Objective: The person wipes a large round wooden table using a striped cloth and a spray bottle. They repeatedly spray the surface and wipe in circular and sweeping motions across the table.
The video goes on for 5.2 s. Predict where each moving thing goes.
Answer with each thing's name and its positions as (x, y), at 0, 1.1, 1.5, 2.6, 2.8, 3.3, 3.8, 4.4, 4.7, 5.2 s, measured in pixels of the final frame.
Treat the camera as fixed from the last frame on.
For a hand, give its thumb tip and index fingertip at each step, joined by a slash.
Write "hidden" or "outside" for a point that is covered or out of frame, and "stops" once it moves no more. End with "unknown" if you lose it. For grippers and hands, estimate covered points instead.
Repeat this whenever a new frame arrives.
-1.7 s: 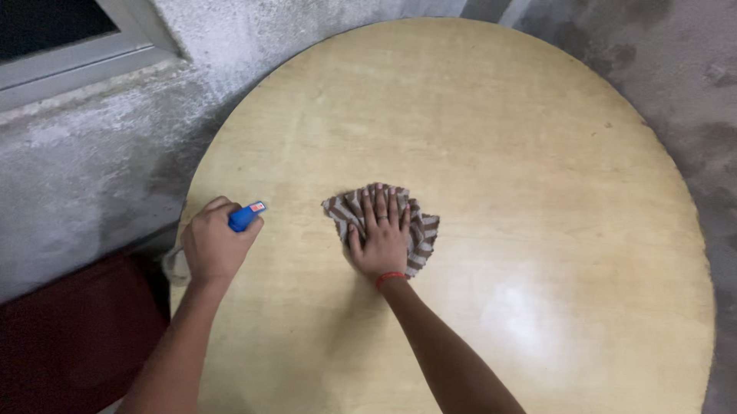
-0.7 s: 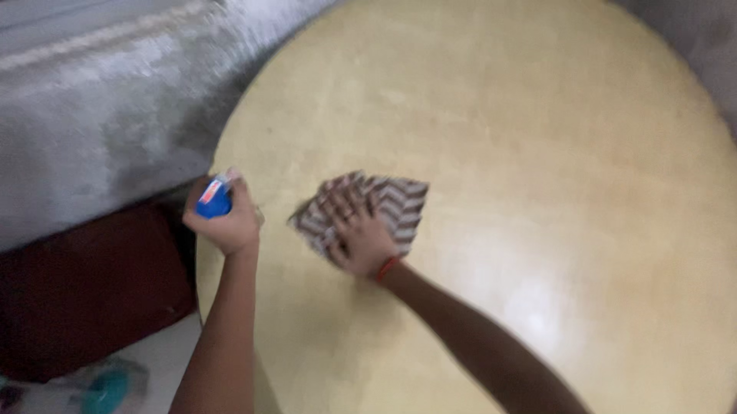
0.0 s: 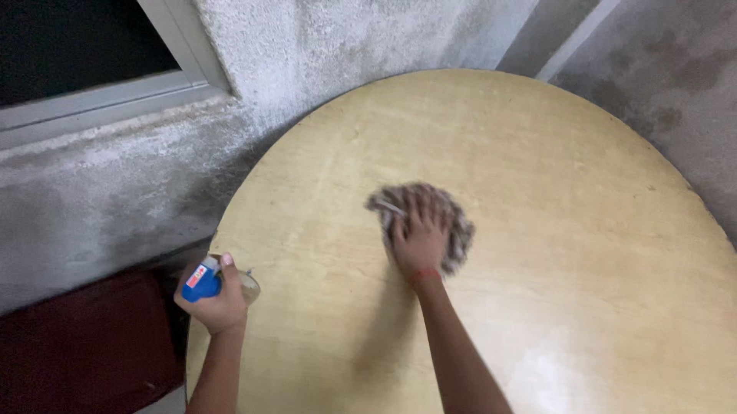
brown and white striped cloth: (423, 223) (484, 243) (317, 243) (454, 307) (351, 282) (314, 145) (456, 174) (437, 282) (393, 264) (482, 253)
clear spray bottle with blue top: (217, 282) (208, 282) (217, 285) (211, 246) (218, 248) (210, 233) (210, 239) (212, 239) (213, 243) (257, 230)
left hand: (227, 258)/(215, 265) (218, 261)/(216, 265) (229, 265)/(225, 270) (225, 232)/(206, 226) (234, 237)/(199, 240) (226, 219)/(210, 213) (223, 223)/(211, 220) (228, 229)/(198, 226) (228, 230)/(206, 230) (273, 221)/(255, 199)
right hand: (397, 217)/(411, 190) (449, 221)/(472, 199) (286, 263)/(279, 225) (419, 307)/(434, 273) (319, 304)/(313, 267) (282, 148)/(285, 115) (430, 159)/(450, 137) (403, 280)/(421, 243) (365, 270)/(369, 235) (463, 242)/(482, 216)

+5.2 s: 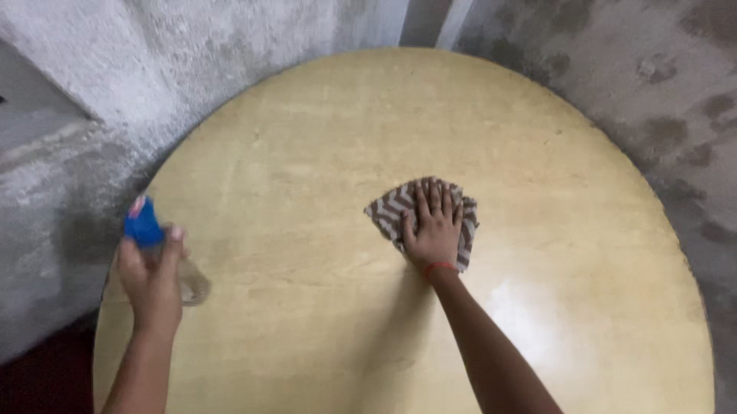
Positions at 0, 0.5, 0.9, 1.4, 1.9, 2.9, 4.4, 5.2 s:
brown and white striped cloth: (427, 217) (428, 218) (428, 218) (426, 214) (293, 249) (281, 211) (445, 197) (436, 216)
clear spray bottle with blue top: (161, 250) (223, 213) (210, 231) (199, 252) (192, 279) (194, 287) (216, 177) (281, 199)
left hand: (177, 236)/(152, 216) (263, 203)/(246, 193) (253, 213)/(231, 204) (218, 230)/(212, 236) (209, 252)/(206, 261) (207, 265)/(206, 271) (230, 153)/(198, 161) (296, 178)/(266, 177)
right hand: (405, 210)/(420, 178) (409, 209)/(423, 178) (409, 211)/(423, 180) (405, 208)/(419, 177) (263, 266)/(248, 227) (251, 226)/(234, 196) (423, 188)/(439, 163) (414, 214)/(423, 185)

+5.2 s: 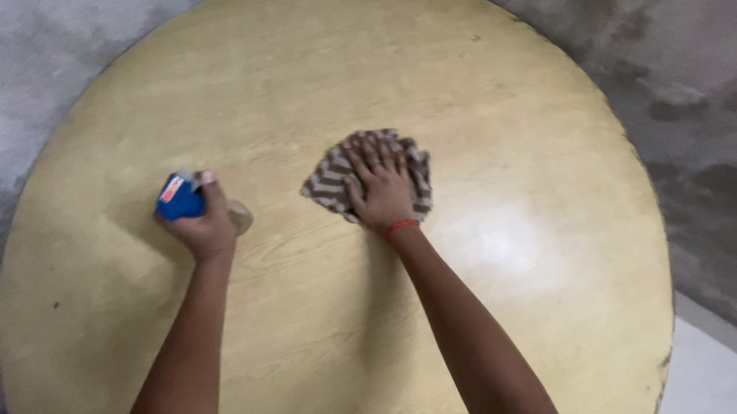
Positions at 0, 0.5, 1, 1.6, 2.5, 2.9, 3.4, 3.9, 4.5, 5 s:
brown and white striped cloth: (372, 177) (379, 270) (395, 190) (482, 226) (554, 230) (490, 226) (679, 316) (558, 331) (678, 254) (627, 155)
clear spray bottle with blue top: (198, 204) (190, 221) (191, 217) (319, 191) (409, 191) (406, 200) (401, 203) (397, 201) (387, 207) (396, 202)
left hand: (208, 177)/(173, 185) (202, 200)/(170, 204) (205, 193)/(179, 198) (341, 172)/(329, 177) (427, 175)/(416, 183) (426, 180)/(414, 186) (416, 182)/(405, 191) (413, 183)/(401, 190) (400, 186)/(389, 192) (409, 183)/(402, 190)
right hand: (349, 182)/(351, 148) (344, 273)/(358, 230) (363, 190)/(372, 155) (450, 217)/(475, 185) (526, 230)/(546, 192) (459, 233)/(462, 193) (647, 301)/(670, 266) (524, 350)/(516, 301) (631, 234)/(666, 198) (583, 155)/(610, 111)

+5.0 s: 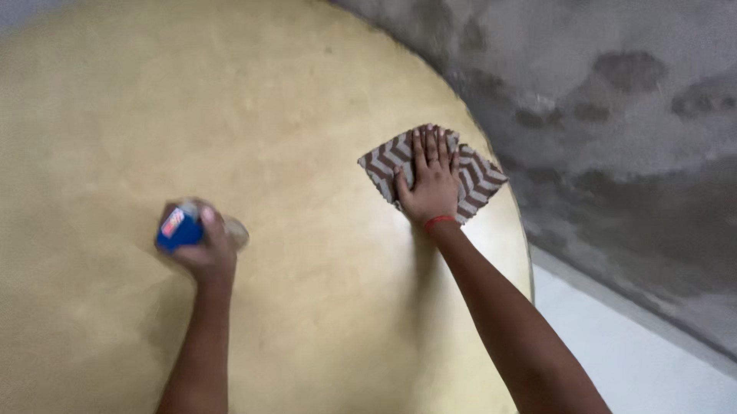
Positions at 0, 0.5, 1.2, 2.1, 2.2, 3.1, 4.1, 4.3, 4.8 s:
brown and white striped cloth: (432, 174) (409, 165) (411, 144) (385, 136) (380, 128) (377, 122) (343, 178) (302, 198) (262, 111)
clear spray bottle with blue top: (197, 230) (203, 250) (221, 258) (272, 224) (270, 216) (260, 219) (265, 286) (269, 294) (260, 297)
left hand: (209, 209)/(208, 215) (211, 221)/(209, 228) (218, 232)/(207, 242) (280, 188)/(280, 207) (285, 192)/(288, 215) (253, 182)/(267, 195) (244, 261)/(249, 262) (246, 271)/(248, 273) (241, 272)/(247, 276)
right hand: (398, 173)/(418, 134) (377, 165)/(390, 123) (376, 156)/(387, 106) (354, 155)/(351, 105) (356, 159)/(351, 109) (347, 145)/(341, 95) (335, 217)/(303, 188) (298, 241)/(258, 225) (246, 149)/(215, 124)

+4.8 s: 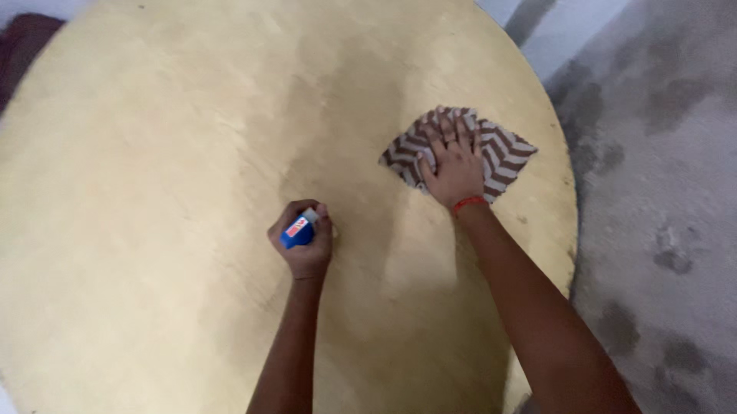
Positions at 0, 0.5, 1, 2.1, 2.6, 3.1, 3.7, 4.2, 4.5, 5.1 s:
brown and white striped cloth: (458, 154) (426, 257) (444, 128) (424, 96) (521, 127) (406, 27) (452, 179) (344, 65) (367, 158) (529, 135)
clear spray bottle with blue top: (305, 229) (297, 227) (251, 163) (236, 157) (224, 146) (225, 141) (227, 143) (223, 146) (226, 142) (220, 146)
left hand: (321, 203)/(319, 209) (311, 201)/(307, 204) (261, 134)/(255, 140) (244, 128)/(240, 135) (226, 137)/(230, 135) (230, 125)/(238, 128) (230, 128)/(239, 129) (231, 133)/(236, 134) (231, 128)/(239, 131) (224, 135)/(229, 128)
right hand: (420, 156)/(427, 124) (383, 260)/(407, 218) (409, 134)/(416, 95) (388, 95)/(395, 65) (488, 108)/(523, 75) (362, 32)/outside (412, 190)/(421, 151) (306, 88)/(307, 41) (332, 172)/(331, 137) (505, 113)/(539, 86)

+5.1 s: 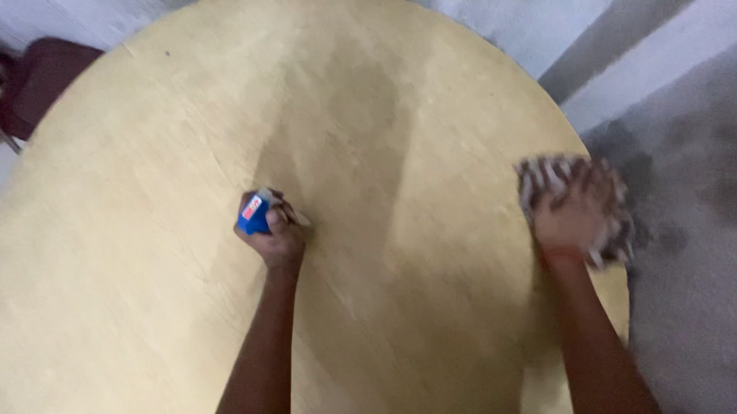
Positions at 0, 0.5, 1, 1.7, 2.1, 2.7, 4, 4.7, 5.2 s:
brown and white striped cloth: (575, 207) (421, 250) (425, 255) (420, 258) (413, 247) (261, 372) (379, 218) (281, 305) (278, 226)
clear spray bottle with blue top: (265, 213) (269, 217) (171, 328) (125, 376) (100, 385) (102, 391) (74, 332) (65, 331) (61, 337)
left hand: (272, 206)/(274, 192) (286, 196)/(254, 191) (192, 302)/(170, 287) (144, 340)/(135, 345) (101, 351)/(88, 359) (99, 355)/(106, 361) (75, 297)/(43, 309) (68, 297)/(48, 309) (60, 305)/(54, 313)
right hand: (550, 183)/(586, 158) (371, 260)/(391, 214) (380, 262)/(391, 220) (378, 258)/(386, 218) (368, 247)/(385, 208) outside/(204, 371) (354, 220)/(362, 184) (232, 330)/(241, 275) (248, 246)/(252, 210)

